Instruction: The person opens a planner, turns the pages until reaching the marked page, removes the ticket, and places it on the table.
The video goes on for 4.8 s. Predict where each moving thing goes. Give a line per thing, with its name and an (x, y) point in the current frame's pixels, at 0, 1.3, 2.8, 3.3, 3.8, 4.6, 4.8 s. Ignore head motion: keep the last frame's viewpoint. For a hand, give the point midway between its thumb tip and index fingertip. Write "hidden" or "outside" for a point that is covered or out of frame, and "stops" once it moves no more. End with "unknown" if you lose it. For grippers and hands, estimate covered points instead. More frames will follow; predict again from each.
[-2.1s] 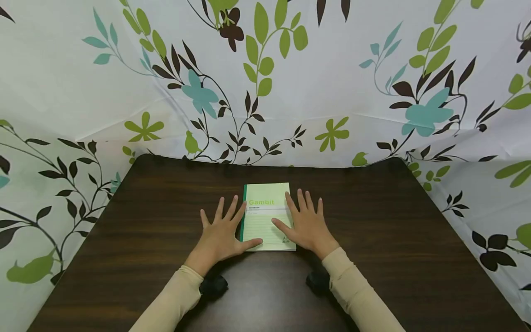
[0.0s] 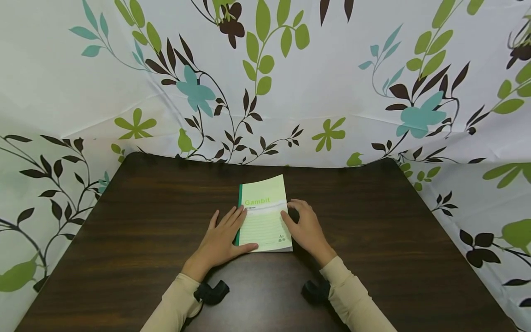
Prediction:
light green notebook: (264, 215) (240, 213) (237, 217) stops
right hand: (282, 210) (223, 230) (249, 235) (270, 231) (263, 237) (250, 240) (246, 240)

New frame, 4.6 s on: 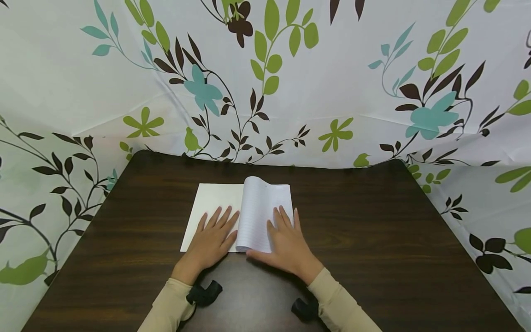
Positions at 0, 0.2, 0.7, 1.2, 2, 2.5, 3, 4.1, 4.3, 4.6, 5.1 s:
left hand: (234, 225) (234, 225) (234, 224) (234, 226) (234, 226) (171, 200) (220, 209) unknown
right hand: (255, 240) (251, 239) (247, 239) (262, 237) (254, 218) (229, 234) (228, 245) (278, 227) (274, 231) (265, 234) (255, 241)

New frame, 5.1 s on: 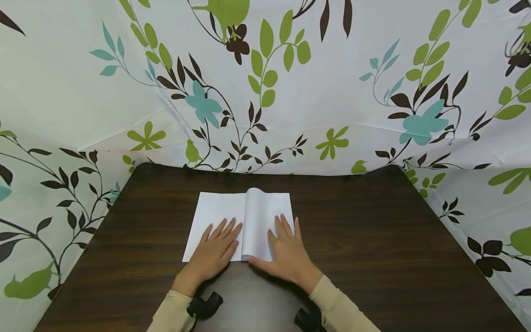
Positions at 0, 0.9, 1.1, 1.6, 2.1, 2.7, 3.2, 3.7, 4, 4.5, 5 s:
left hand: (237, 237) (236, 237) (236, 237) (216, 230) (185, 203) (237, 231) (235, 235) stops
right hand: (256, 248) (280, 240) (268, 233) (233, 237) (230, 249) (233, 253) (252, 241) (275, 234) (271, 236) (257, 241) (274, 240)

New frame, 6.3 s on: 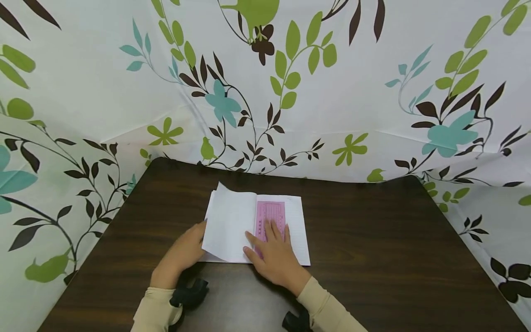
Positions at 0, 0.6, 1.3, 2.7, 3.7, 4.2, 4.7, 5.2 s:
pink paper ticket: (270, 227) (270, 227) (270, 227) (268, 232) (311, 227) (323, 229) stops
left hand: (211, 230) (235, 217) (245, 237) unknown
right hand: (241, 244) (241, 247) (257, 240) (279, 211) (321, 202) (330, 206) stops

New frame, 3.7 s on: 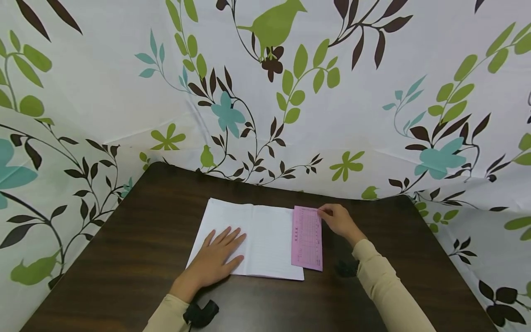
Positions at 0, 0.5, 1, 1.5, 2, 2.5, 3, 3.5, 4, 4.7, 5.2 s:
pink paper ticket: (307, 238) (318, 241) (322, 243) (321, 243) (320, 244) (321, 244) (330, 241) stops
right hand: (317, 214) (326, 219) (328, 221) (328, 222) (328, 223) (328, 223) (332, 217) (309, 225) (291, 243) stops

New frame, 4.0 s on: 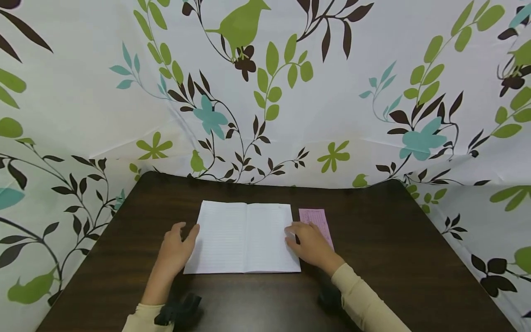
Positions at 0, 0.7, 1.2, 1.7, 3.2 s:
light green notebook: (246, 237) (246, 236) (247, 235) (257, 235) (270, 236)
left hand: (186, 227) (182, 220) (193, 211) (226, 217) (257, 262)

